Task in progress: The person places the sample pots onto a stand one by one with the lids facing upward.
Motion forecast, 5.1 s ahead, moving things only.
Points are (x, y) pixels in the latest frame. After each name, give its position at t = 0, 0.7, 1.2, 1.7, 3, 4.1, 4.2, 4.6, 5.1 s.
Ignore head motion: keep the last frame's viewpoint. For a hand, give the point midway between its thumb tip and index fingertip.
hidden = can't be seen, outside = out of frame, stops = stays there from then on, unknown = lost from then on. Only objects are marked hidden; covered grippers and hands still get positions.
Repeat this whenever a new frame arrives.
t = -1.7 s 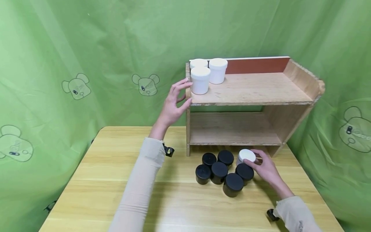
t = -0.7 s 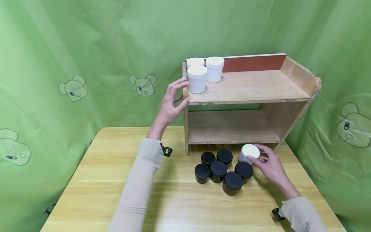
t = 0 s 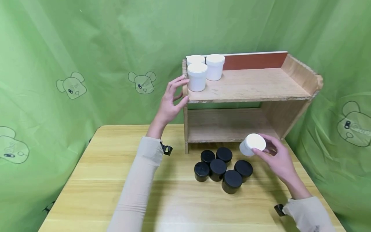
white sample pot: (253, 144) (255, 131) (251, 117) (242, 97) (225, 69) (221, 75) (221, 75) (219, 76) (217, 77)
right hand: (264, 142) (269, 131) (265, 116) (257, 95) (238, 65) (233, 68) (233, 68) (231, 66) (230, 66)

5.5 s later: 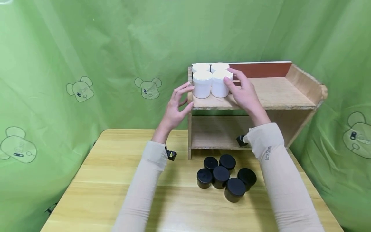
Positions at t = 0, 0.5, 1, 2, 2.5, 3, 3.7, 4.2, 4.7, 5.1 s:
black sample pot: (246, 179) (246, 179) (246, 179) (246, 179) (246, 179) (246, 178) (248, 177) (250, 173) (250, 169) (252, 163)
right hand: (234, 74) (241, 74) (251, 96) (251, 159) (254, 168) (253, 172) (255, 172) (259, 169) (258, 164) (261, 158)

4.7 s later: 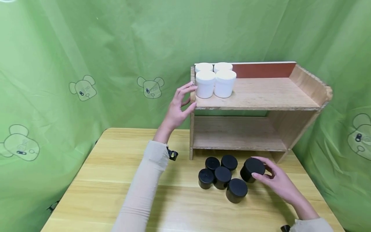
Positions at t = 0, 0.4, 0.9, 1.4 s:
black sample pot: (253, 169) (255, 164) (257, 156) (266, 142)
right hand: (261, 164) (263, 159) (268, 152) (277, 140)

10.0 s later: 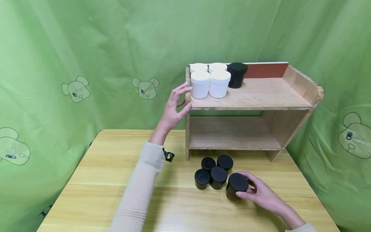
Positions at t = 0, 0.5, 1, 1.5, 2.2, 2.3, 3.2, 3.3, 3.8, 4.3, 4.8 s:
black sample pot: (237, 186) (239, 180) (242, 166) (247, 145) (254, 110) (254, 105) (249, 82) (247, 81) (244, 82) (243, 84) (242, 84)
right hand: (243, 182) (246, 176) (248, 161) (255, 142) (263, 108) (264, 102) (257, 75) (256, 75) (252, 76) stops

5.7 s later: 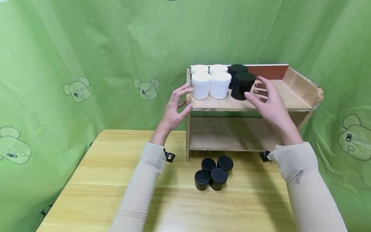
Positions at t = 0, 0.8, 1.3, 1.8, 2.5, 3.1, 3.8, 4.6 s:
black sample pot: (225, 165) (225, 165) (225, 165) (225, 165) (225, 164) (229, 164) (232, 158) (244, 139)
right hand: (260, 84) (244, 136) (238, 157) (234, 161) (231, 162) (236, 161) (240, 154) (256, 134)

